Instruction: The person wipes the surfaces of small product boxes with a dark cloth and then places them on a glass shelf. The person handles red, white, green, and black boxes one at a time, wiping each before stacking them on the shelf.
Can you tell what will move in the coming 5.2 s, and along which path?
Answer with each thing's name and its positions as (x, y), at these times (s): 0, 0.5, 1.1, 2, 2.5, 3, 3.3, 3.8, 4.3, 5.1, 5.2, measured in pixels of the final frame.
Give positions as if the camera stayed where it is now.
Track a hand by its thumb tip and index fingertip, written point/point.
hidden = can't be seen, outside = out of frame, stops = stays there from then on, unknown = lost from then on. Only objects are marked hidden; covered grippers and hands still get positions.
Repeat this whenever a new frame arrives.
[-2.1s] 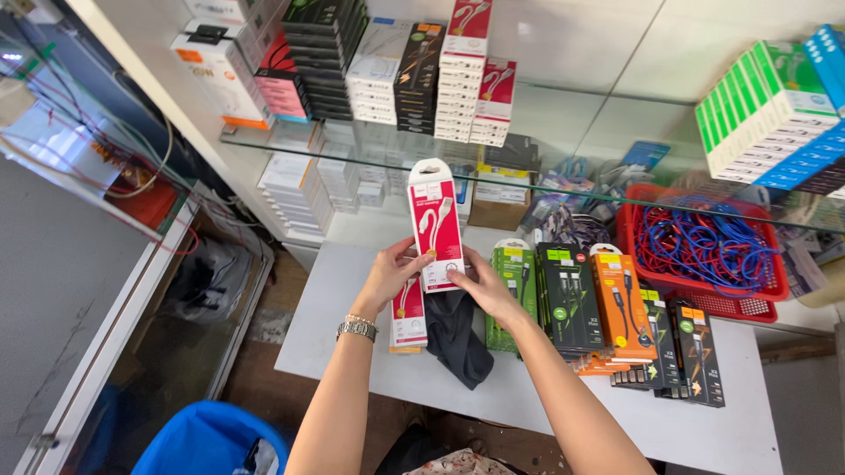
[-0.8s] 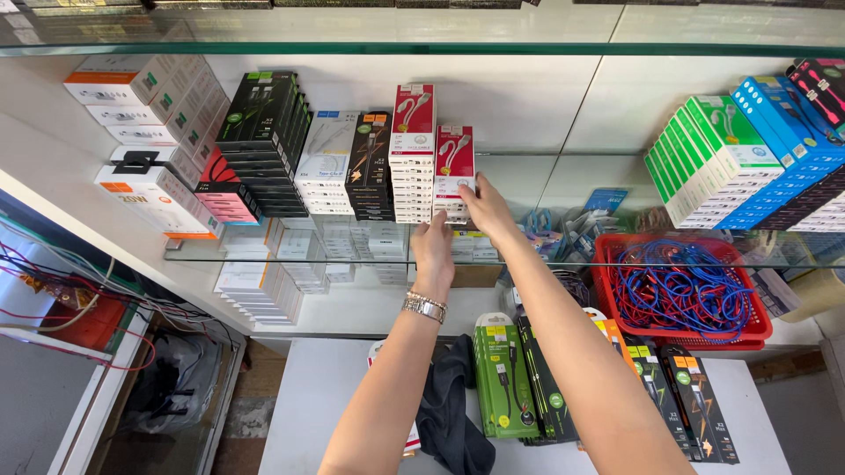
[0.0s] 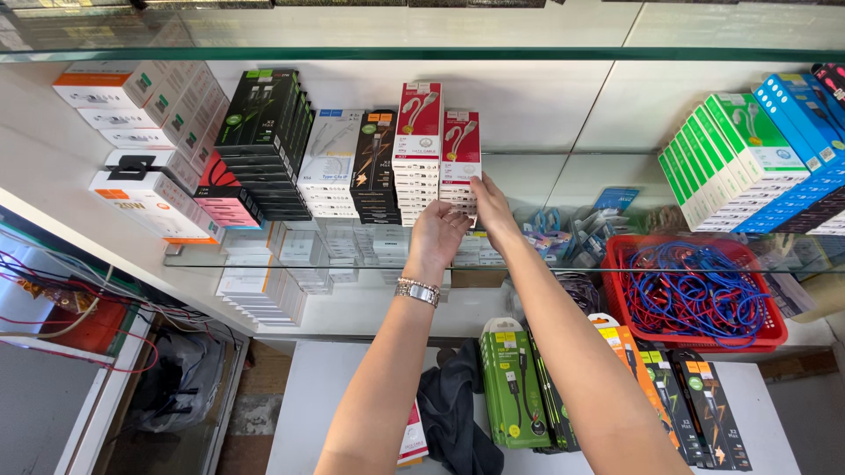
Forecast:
red and white cable box: (413, 429) (413, 429) (385, 403) (367, 356) (433, 246) (471, 167) (463, 148) (458, 128) (463, 124) stops
left hand: (446, 203)/(458, 198) (378, 274)/(391, 266) (370, 398)/(363, 396) (379, 373)/(359, 351) (422, 273)/(407, 240) (441, 213)/(435, 199) (441, 207)/(430, 187) (443, 207)/(433, 183) (452, 182)/(451, 195) (393, 145)/(389, 134) (394, 145)/(390, 134)
right hand: (475, 178)/(473, 170) (473, 254)/(465, 247) (411, 380)/(408, 384) (410, 361)/(407, 331) (454, 290)/(457, 248) (484, 196)/(488, 185) (472, 175)/(477, 167) (473, 168)/(478, 150) (466, 177)/(489, 145) (484, 151)/(478, 141) (482, 150)/(480, 140)

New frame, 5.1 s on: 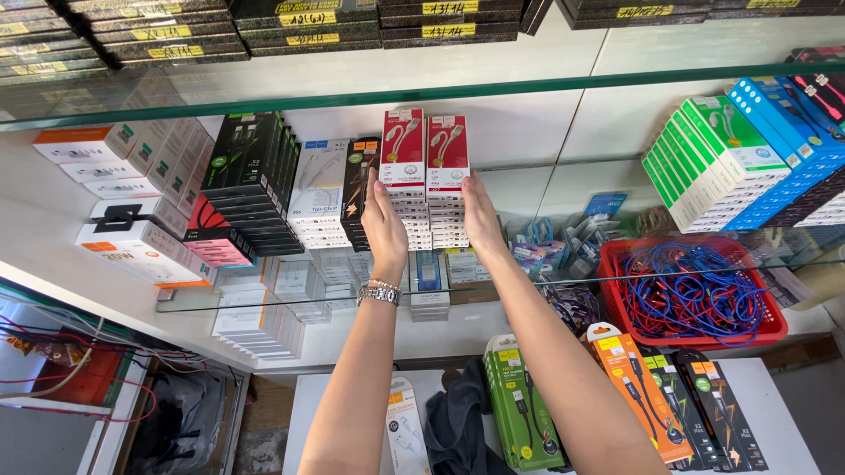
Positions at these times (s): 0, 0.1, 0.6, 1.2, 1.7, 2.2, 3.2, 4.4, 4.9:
white and orange cable box: (404, 429) (404, 429) (404, 429) (404, 429) (398, 438) (397, 374) (450, 182) (449, 133) (437, 155)
left hand: (376, 181)/(372, 169) (378, 181)/(373, 169) (366, 236)/(352, 215) (355, 397)/(345, 392) (391, 440)/(373, 439) (402, 398)/(398, 382) (415, 232)/(400, 208) (394, 146)/(388, 131) (425, 270)/(421, 249)
right hand: (468, 177)/(461, 166) (465, 176)/(463, 165) (479, 203)/(481, 190) (415, 365)/(406, 370) (412, 421)/(411, 424) (417, 403)/(410, 390) (463, 213)/(475, 187) (470, 148)/(476, 135) (521, 232)/(501, 223)

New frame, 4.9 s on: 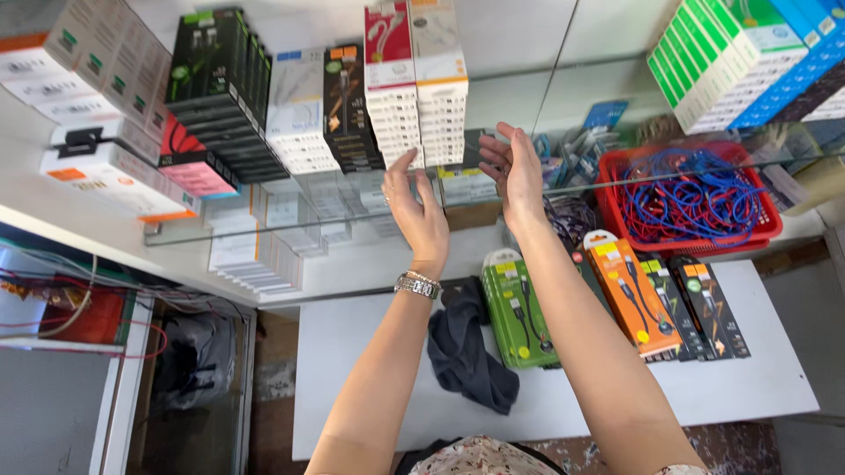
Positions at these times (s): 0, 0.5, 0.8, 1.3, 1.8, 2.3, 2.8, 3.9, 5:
dark cloth: (466, 350) (466, 350) (466, 350) (466, 350) (451, 341) (386, 274) (430, 343) (461, 283) (425, 341)
green cable box: (518, 309) (518, 309) (517, 313) (498, 302) (363, 316) (395, 319) (353, 296) (428, 319) (388, 311)
left hand: (421, 174)/(415, 153) (490, 291)/(482, 283) (505, 312)/(493, 300) (485, 297)/(482, 287) (342, 317)/(354, 300) (361, 286)/(388, 270) (354, 287)/(361, 273) (438, 311)/(432, 286) (367, 279)/(394, 276)
right hand: (519, 134)/(498, 127) (555, 258)/(537, 258) (526, 313)/(520, 300) (528, 316)/(526, 297) (451, 390)/(431, 348) (376, 286)/(385, 259) (433, 350)/(425, 324) (456, 263)/(460, 244) (418, 358)/(413, 314)

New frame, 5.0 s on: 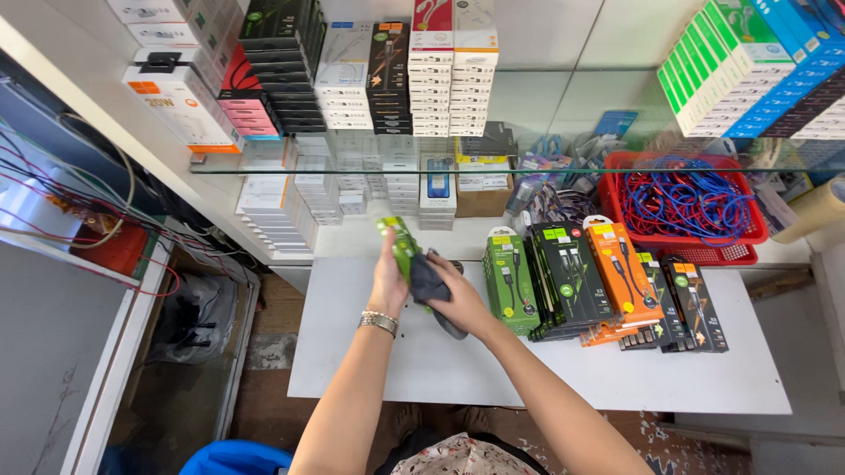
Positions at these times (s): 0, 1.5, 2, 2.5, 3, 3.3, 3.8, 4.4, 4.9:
dark cloth: (433, 290) (509, 326) (528, 300) (445, 263) (427, 239) (455, 252) (454, 248) (462, 286) (507, 286)
green cable box: (404, 253) (414, 311) (414, 311) (414, 311) (414, 311) (414, 311) (414, 311) hidden hidden
green cable box: (511, 280) (508, 267) (481, 257) (415, 234) (416, 257) (432, 247) (422, 252) (401, 301) (403, 302)
left hand: (386, 229)/(409, 232) (489, 268)/(481, 268) (475, 261)/(466, 251) (400, 233)/(409, 223) (418, 257)/(416, 238) (429, 261)/(424, 244) (415, 248)/(418, 233) (387, 280)/(374, 273) (471, 266)/(462, 261)
right hand: (427, 300)/(426, 261) (497, 302)/(517, 282) (544, 259)/(546, 248) (445, 303)/(429, 260) (425, 246)/(427, 218) (459, 221)/(467, 207) (451, 224)/(467, 201) (463, 272)/(472, 251) (511, 265)/(524, 248)

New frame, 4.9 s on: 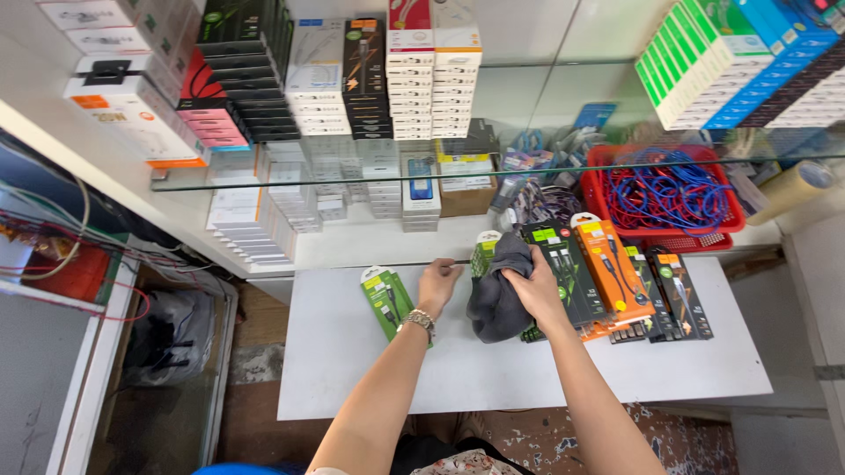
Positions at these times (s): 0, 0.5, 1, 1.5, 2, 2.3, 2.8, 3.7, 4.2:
dark cloth: (500, 290) (533, 304) (454, 244) (440, 278) (419, 249) (454, 242) (435, 247) (469, 288) (511, 319)
green cable box: (486, 253) (498, 269) (437, 244) (359, 246) (404, 271) (423, 254) (386, 239) (397, 306) (397, 307)
left hand: (460, 267)/(449, 262) (491, 277)/(477, 275) (436, 263)/(443, 239) (336, 239)/(333, 223) (408, 267)/(400, 246) (420, 268)/(410, 252) (370, 239)/(373, 220) (379, 284)/(353, 271) (495, 283)/(476, 279)
right hand: (503, 269)/(514, 250) (536, 279)/(550, 255) (444, 269)/(438, 224) (461, 305)/(428, 272) (406, 252)/(421, 201) (449, 221)/(453, 191) (428, 245)/(431, 213) (471, 274)/(475, 255) (510, 303)/(521, 279)

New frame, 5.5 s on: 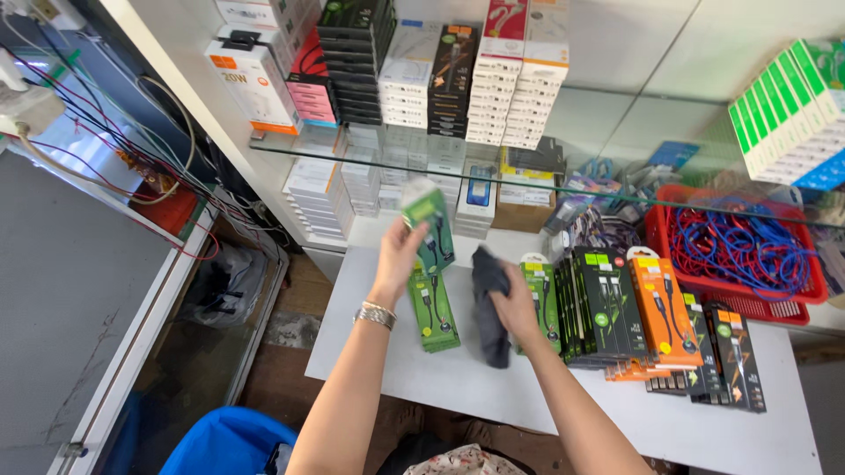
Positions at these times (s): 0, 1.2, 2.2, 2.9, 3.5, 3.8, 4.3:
dark cloth: (490, 306) (480, 277) (538, 318) (553, 314) (510, 304) (498, 262) (517, 286)
teal cable box: (429, 227) (424, 226) (439, 293) stops
green cable box: (539, 302) (539, 302) (536, 277) (528, 280) (461, 235) (484, 276) (515, 280)
left hand: (423, 219)/(426, 210) (405, 216)/(411, 210) (520, 295)/(508, 286) (518, 290)/(514, 274) (444, 230)/(446, 216) (480, 279)/(481, 256) (498, 294)/(495, 280)
right hand: (486, 284)/(491, 253) (485, 272)/(493, 240) (538, 300)/(552, 285) (550, 296)/(570, 272) (518, 310)/(508, 268) (489, 265)/(513, 231) (513, 278)/(533, 250)

